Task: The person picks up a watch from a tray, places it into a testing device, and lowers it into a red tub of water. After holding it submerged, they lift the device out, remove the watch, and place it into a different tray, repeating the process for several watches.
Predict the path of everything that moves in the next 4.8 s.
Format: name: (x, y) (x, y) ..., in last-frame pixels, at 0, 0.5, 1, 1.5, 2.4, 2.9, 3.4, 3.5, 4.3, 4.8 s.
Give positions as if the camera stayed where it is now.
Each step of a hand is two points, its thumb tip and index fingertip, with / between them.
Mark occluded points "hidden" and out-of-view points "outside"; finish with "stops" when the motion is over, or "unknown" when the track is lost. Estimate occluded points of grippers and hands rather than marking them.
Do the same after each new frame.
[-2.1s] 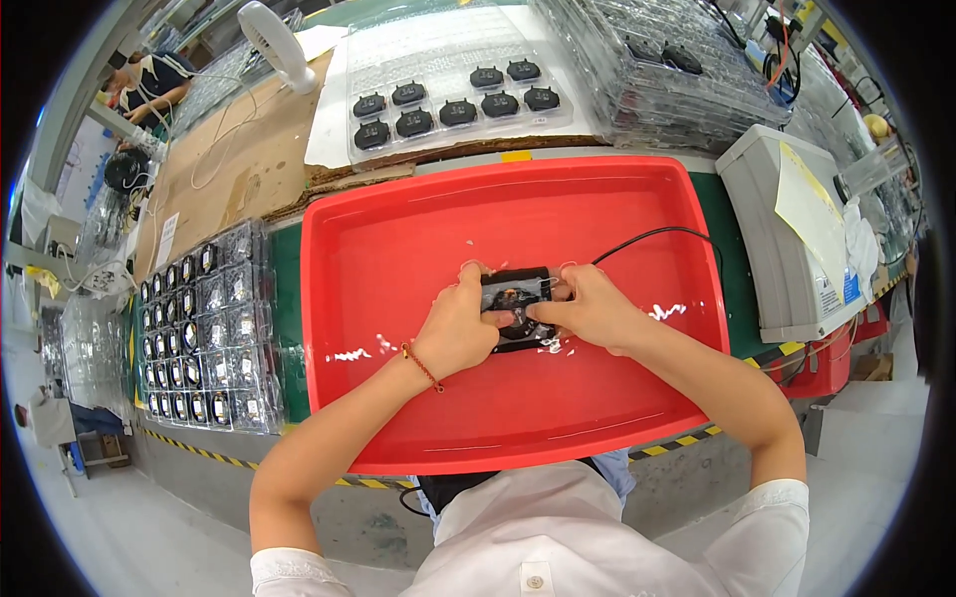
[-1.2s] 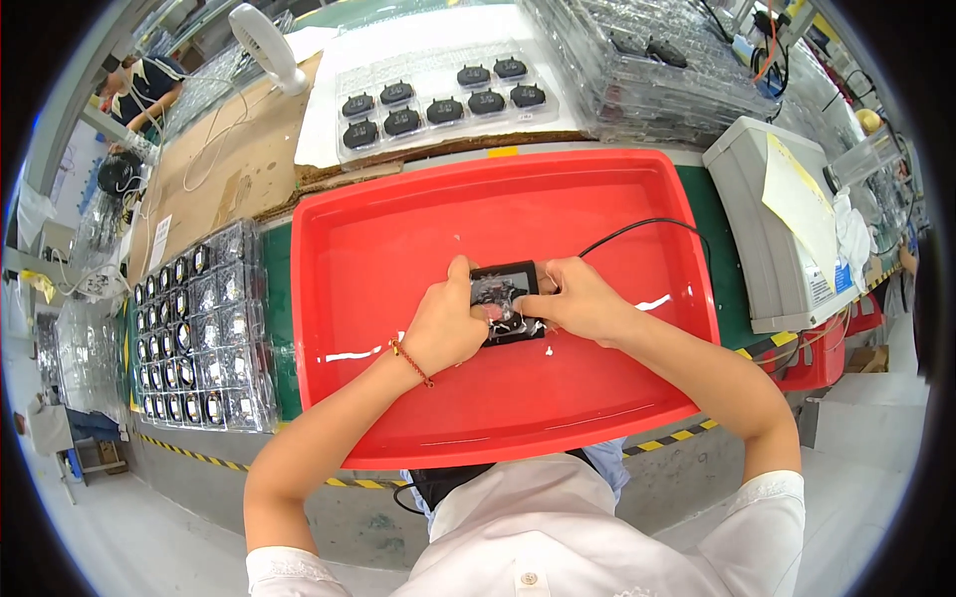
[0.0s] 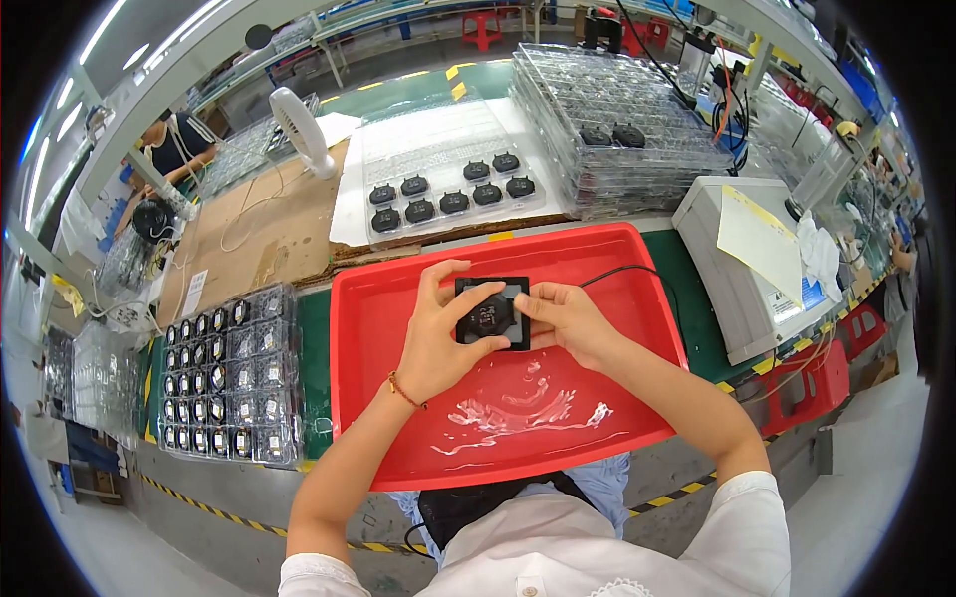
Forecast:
square black testing device with cable: (493, 313) (487, 310) (474, 319) (492, 300) (521, 269) (510, 277) (495, 294) (494, 297) (496, 309) (494, 315)
black watch case: (488, 313) (500, 229) (592, 133) stops
black watch case: hidden hidden hidden hidden hidden hidden (360, 272) (439, 287) (497, 307) (499, 319)
left hand: (504, 350)/(502, 288) (496, 263)/(509, 208) (566, 131)/(602, 119) (488, 163)/(499, 128) (252, 306)/(239, 304) (245, 303)/(232, 290) (369, 301)/(360, 252) (443, 318)/(433, 264) (500, 328)/(487, 270) (496, 322)/(481, 289)
right hand: (521, 297)/(515, 303) (524, 277)/(508, 296) (503, 289)/(489, 307) (528, 280)/(518, 293) (560, 258)/(549, 261) (545, 274)/(534, 270) (529, 288)/(519, 284) (525, 291)/(515, 288) (517, 301)/(514, 292) (518, 319)/(517, 299)

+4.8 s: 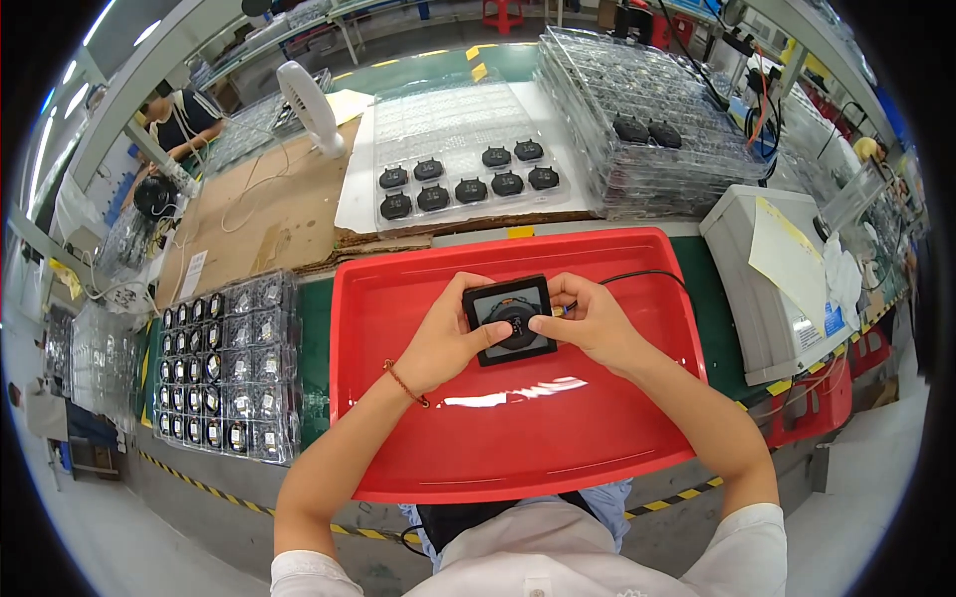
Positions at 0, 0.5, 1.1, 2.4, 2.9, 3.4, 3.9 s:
square black testing device with cable: (509, 319) (512, 325) (516, 337) (517, 364) (506, 329) (499, 325) (483, 327)
black watch case: (514, 324) (515, 329) (518, 341) (517, 367) (508, 330) (489, 316) (600, 124)
left hand: (511, 328)/(496, 289) (513, 333)/(498, 300) (510, 345)/(492, 316) (510, 367)/(494, 342) (511, 345)/(507, 288) (491, 346)/(499, 285) (569, 143)/(619, 123)
right hand: (535, 325)/(534, 302) (536, 325)/(535, 309) (536, 341)/(536, 323) (534, 367)/(538, 355) (528, 328)/(528, 317) (535, 288)/(521, 311) (515, 295)/(503, 316)

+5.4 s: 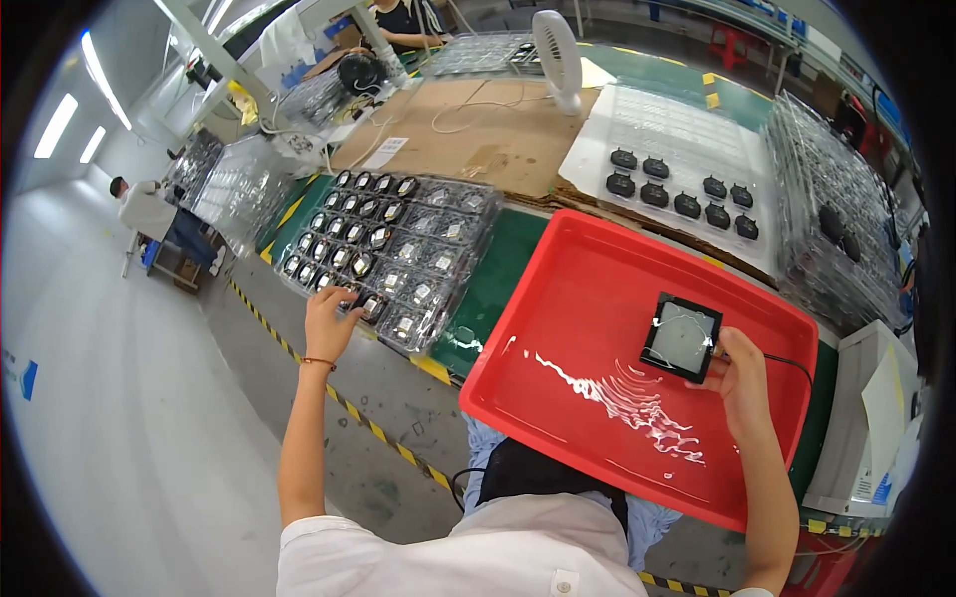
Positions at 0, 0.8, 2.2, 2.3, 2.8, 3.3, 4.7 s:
square black testing device with cable: (681, 337) (677, 331) (693, 319) (694, 318) (694, 321) (684, 329) (660, 372)
black watch case: (366, 304) (367, 283) (691, 319) (691, 318) (694, 320) (683, 333) (657, 376)
left hand: (357, 311)/(353, 295) (374, 295)/(359, 281) (679, 340)/(715, 282) (678, 340)/(715, 279) (682, 342)/(705, 265) (682, 330)/(689, 287) (646, 369)/(646, 339)
right hand: (730, 327)/(710, 337) (722, 329)/(708, 334) (715, 319)/(710, 314) (714, 321)/(711, 315) (714, 327)/(714, 316) (702, 338)/(708, 322) (671, 382)/(678, 369)

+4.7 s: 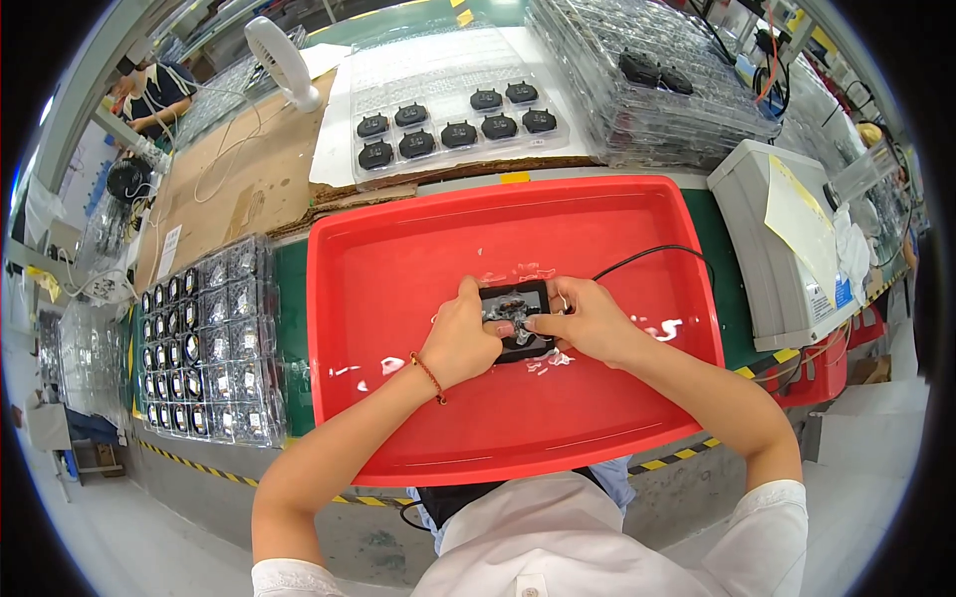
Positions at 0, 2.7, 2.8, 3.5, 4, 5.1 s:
square black testing device with cable: (517, 321) (474, 295) (480, 292) (513, 287) (516, 286) (515, 261)
black watch case: (517, 325) (642, 71) stops
black watch case: hidden hidden hidden hidden (205, 408) (533, 278)
left hand: (499, 326)/(482, 296) (629, 71)/(674, 71) (609, 79)/(657, 75) (217, 425)/(207, 410) (216, 423)/(199, 402) (529, 317)/(544, 248)
right hand: (534, 325)/(535, 306) (497, 260)/(488, 284) (501, 258)/(493, 280) (562, 251)/(553, 265) (564, 248)/(555, 263) (565, 241)/(550, 234)

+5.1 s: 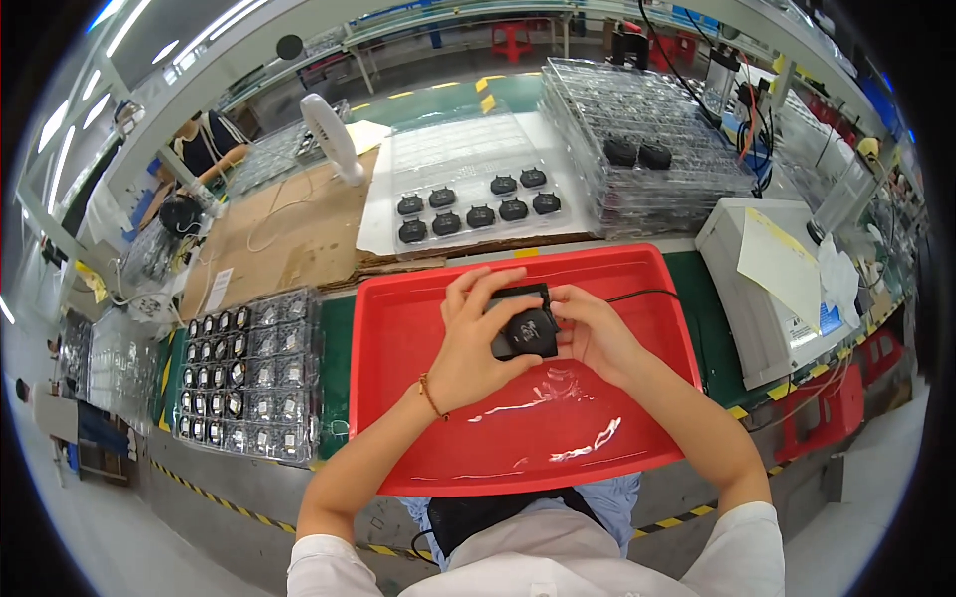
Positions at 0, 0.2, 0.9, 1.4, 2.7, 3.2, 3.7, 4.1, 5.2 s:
square black testing device with cable: (518, 319) (515, 325) (520, 323) (524, 322) (519, 340) (527, 369) (528, 373) (528, 372) (520, 330)
black watch case: (530, 331) (519, 328) (521, 324) (524, 323) (520, 343) (526, 373) (528, 377) (528, 375) (509, 324)
left hand: (528, 363)/(538, 307) (519, 364)/(533, 307) (517, 356)/(520, 288) (517, 355)/(525, 302) (513, 346)/(508, 315) (515, 371)/(503, 347) (515, 376)/(504, 351) (515, 373)/(502, 352) (519, 359)/(514, 303)
right hand: (557, 303)/(547, 298) (548, 313)/(541, 301) (540, 322)/(542, 299) (544, 319)/(544, 298) (536, 340)/(533, 317) (539, 370)/(535, 360) (539, 376)/(537, 367) (540, 373)/(538, 364) (550, 306)/(538, 314)

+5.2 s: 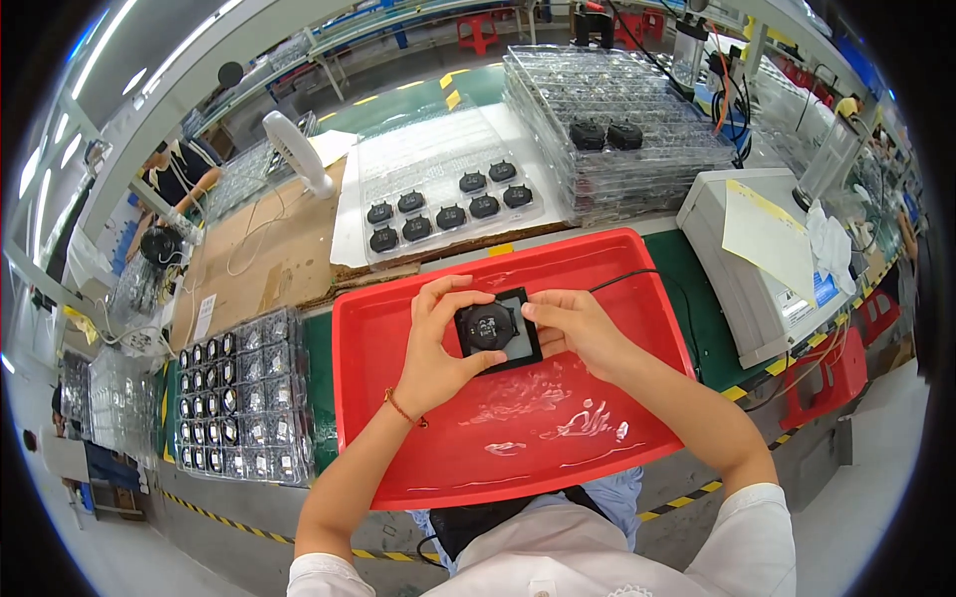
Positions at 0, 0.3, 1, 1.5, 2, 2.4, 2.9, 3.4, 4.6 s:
black watch case: (487, 327) (483, 327) (509, 239) (582, 134) stops
black watch case: hidden hidden hidden hidden hidden hidden (232, 416) (250, 393) (498, 336)
left hand: (501, 361)/(489, 305) (489, 354)/(488, 309) (492, 270)/(519, 219) (554, 123)/(598, 120) (525, 123)/(580, 106) (248, 343)/(252, 314) (242, 423)/(230, 407) (275, 406)/(246, 386) (522, 369)/(491, 305)
right hand: (527, 304)/(516, 313) (523, 310)/(513, 315) (518, 303)/(507, 313) (508, 304)/(498, 314) (516, 304)/(507, 313) (534, 310)/(523, 314) (543, 307)/(526, 309) (541, 317)/(525, 315) (518, 327)/(507, 312)

